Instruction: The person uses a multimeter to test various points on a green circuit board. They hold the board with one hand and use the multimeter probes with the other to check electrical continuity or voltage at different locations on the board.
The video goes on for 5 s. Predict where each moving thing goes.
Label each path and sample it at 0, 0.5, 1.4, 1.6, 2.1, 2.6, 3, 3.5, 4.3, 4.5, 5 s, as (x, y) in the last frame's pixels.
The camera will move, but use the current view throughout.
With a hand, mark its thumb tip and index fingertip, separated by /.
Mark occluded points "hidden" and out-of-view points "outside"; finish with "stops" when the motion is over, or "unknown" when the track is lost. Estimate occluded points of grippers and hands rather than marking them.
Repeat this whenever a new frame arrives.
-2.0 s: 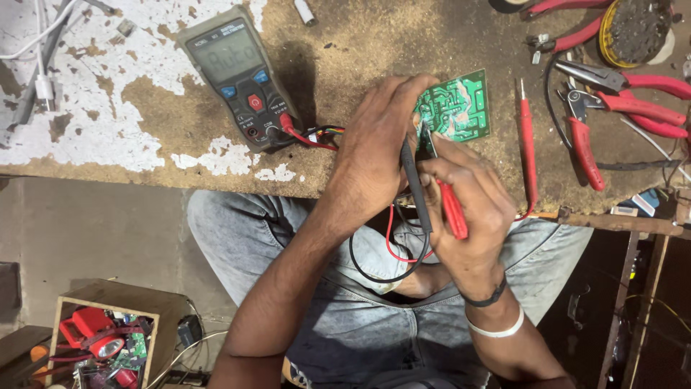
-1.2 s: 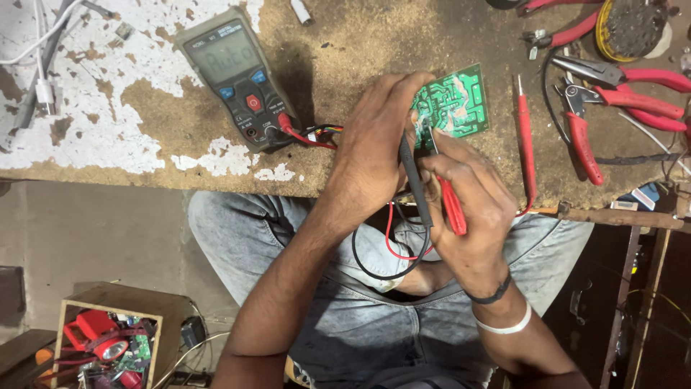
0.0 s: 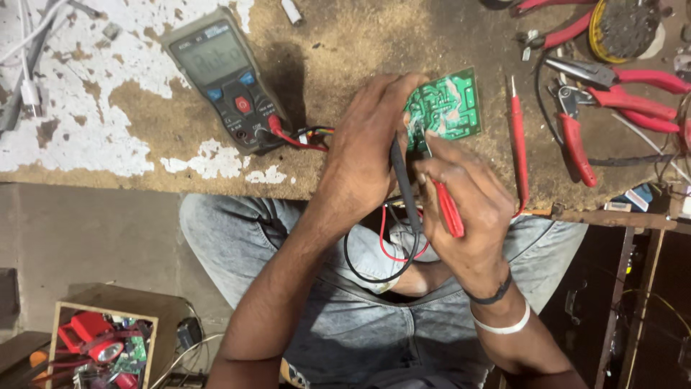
red-handled screwdriver: (443, 193) (444, 188) (442, 194) (441, 190) (446, 189) (452, 192) (449, 193) (449, 193) (452, 191) (469, 193) (464, 194)
black multimeter probe: (404, 182) (406, 181) (409, 183) (406, 181) (406, 184) (408, 186) (409, 186) (409, 187) (408, 186) (403, 188) (379, 179)
left hand: (401, 126)/(419, 74) (404, 129)/(419, 78) (406, 133)/(422, 75) (409, 122)/(419, 77) (410, 125)/(422, 75) (404, 132)/(424, 76) (414, 124)/(426, 77) (415, 129)/(427, 79) (410, 123)/(426, 76) (412, 120)/(426, 80) (417, 113)/(422, 78)
right hand: (424, 172)/(424, 162) (424, 173)/(425, 163) (419, 179)/(421, 165) (421, 181)/(427, 164) (425, 172)/(429, 162) (430, 177)/(430, 167) (425, 175)/(429, 166) (427, 174)/(430, 166) (426, 176)/(431, 168) (443, 177)/(448, 168) (436, 181)/(444, 169)

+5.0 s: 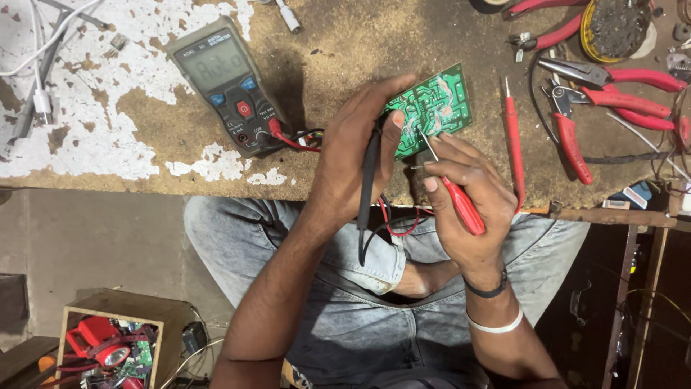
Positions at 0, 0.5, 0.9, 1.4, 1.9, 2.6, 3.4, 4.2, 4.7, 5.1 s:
red-handled screwdriver: (452, 189) (454, 188) (456, 191) (444, 191) (433, 178) (429, 189) (430, 186) (452, 172) (457, 169) (463, 170)
black multimeter probe: (368, 176) (354, 163) (352, 166) (359, 168) (364, 169) (373, 170) (375, 170) (378, 169) stops
left hand: (402, 110)/(406, 78) (396, 103)/(391, 71) (393, 107)/(402, 83) (386, 118)/(410, 86) (384, 116)/(406, 85) (387, 114)/(405, 84) (383, 119)/(400, 85) (383, 120)/(403, 82) (385, 122)/(405, 83) (392, 122)/(406, 80)
right hand: (425, 177)/(432, 166) (426, 176)/(434, 164) (426, 179)/(434, 166) (421, 175)/(423, 159) (415, 170)/(411, 152) (411, 178)/(406, 162) (415, 177)/(410, 163) (421, 173)/(418, 156) (427, 170)/(422, 156) (431, 175)/(430, 162)

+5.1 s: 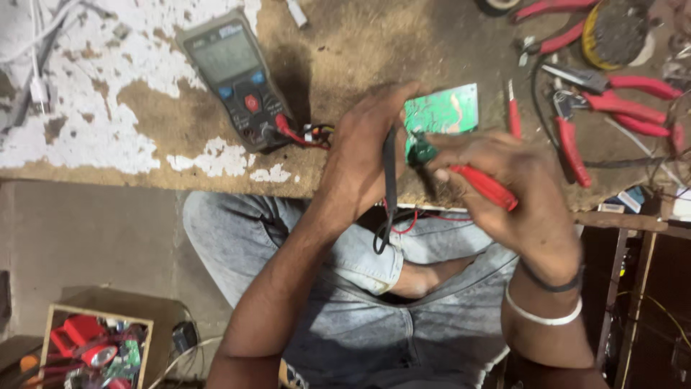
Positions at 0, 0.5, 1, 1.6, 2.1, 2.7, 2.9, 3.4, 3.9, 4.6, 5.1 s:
green circuit board: (442, 122) (374, 180) (390, 176) (441, 128) (446, 120) (444, 118) (444, 118) (447, 117) (446, 119) stops
red-handled screwdriver: (472, 175) (408, 219) (418, 223) (489, 170) (496, 153) (491, 156) (492, 155) (494, 157) (490, 155) (484, 161) (470, 173)
black multimeter probe: (390, 170) (329, 231) (346, 225) (394, 178) (399, 169) stops
left hand: (402, 127)/(418, 87) (334, 183)/(346, 155) (350, 176)/(364, 148) (397, 131)/(419, 96) (399, 124)/(423, 83) (399, 125)/(422, 84) (404, 126)/(421, 85) (403, 124)/(424, 81) (409, 126)/(422, 87) (404, 118)/(421, 82) (400, 119)/(419, 81)
right hand: (441, 180)/(440, 167) (387, 226)/(381, 214) (395, 221)/(393, 208) (449, 157)/(447, 149) (462, 135)/(457, 130) (454, 138)/(453, 132) (454, 135)/(455, 127) (456, 140)/(455, 128) (453, 139)/(452, 131) (444, 153)/(444, 140) (438, 165)/(440, 151)

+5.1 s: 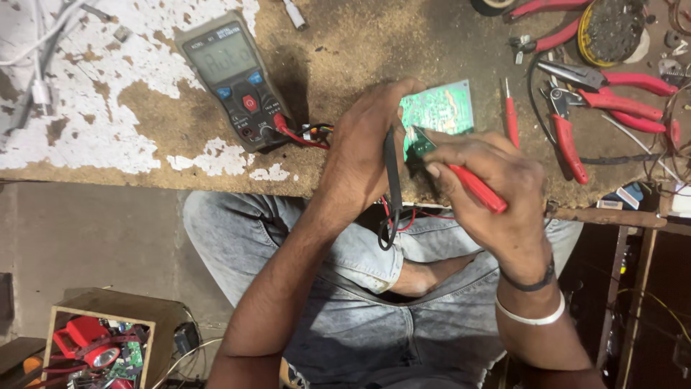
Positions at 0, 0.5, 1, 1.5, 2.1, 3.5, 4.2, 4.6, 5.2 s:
red-handled screwdriver: (463, 175) (460, 178) (467, 178) (471, 181) (472, 177) (460, 183) (446, 195) stops
right hand: (431, 167)/(434, 154) (431, 173)/(427, 156) (453, 183)/(435, 162) (457, 188)/(442, 166) (455, 180)/(439, 159) (438, 180)/(431, 164) (425, 182)/(424, 171) (424, 168)/(428, 163) (428, 164)/(428, 164)

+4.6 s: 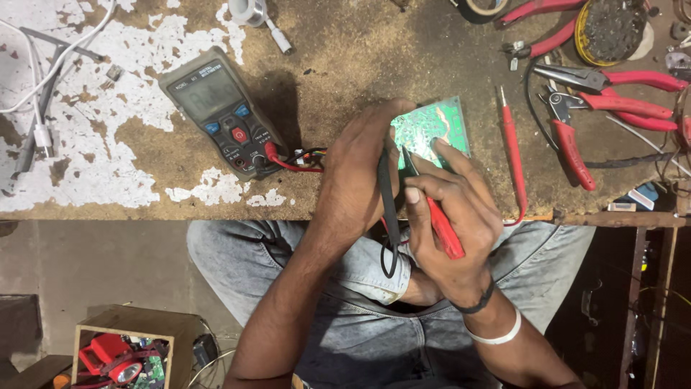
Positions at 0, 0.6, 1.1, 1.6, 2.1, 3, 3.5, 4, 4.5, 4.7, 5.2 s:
red-handled screwdriver: (434, 210) (433, 208) (430, 204) (428, 213) (433, 203) (433, 198) (438, 194) (439, 204) (438, 200) (440, 201) (445, 201)
right hand: (409, 186)/(412, 181) (412, 182)/(413, 181) (411, 180)/(411, 177) (425, 200)/(408, 175) (417, 193)/(408, 175) (415, 188)/(409, 171) (417, 186)/(407, 170) (418, 196)/(411, 179) stops

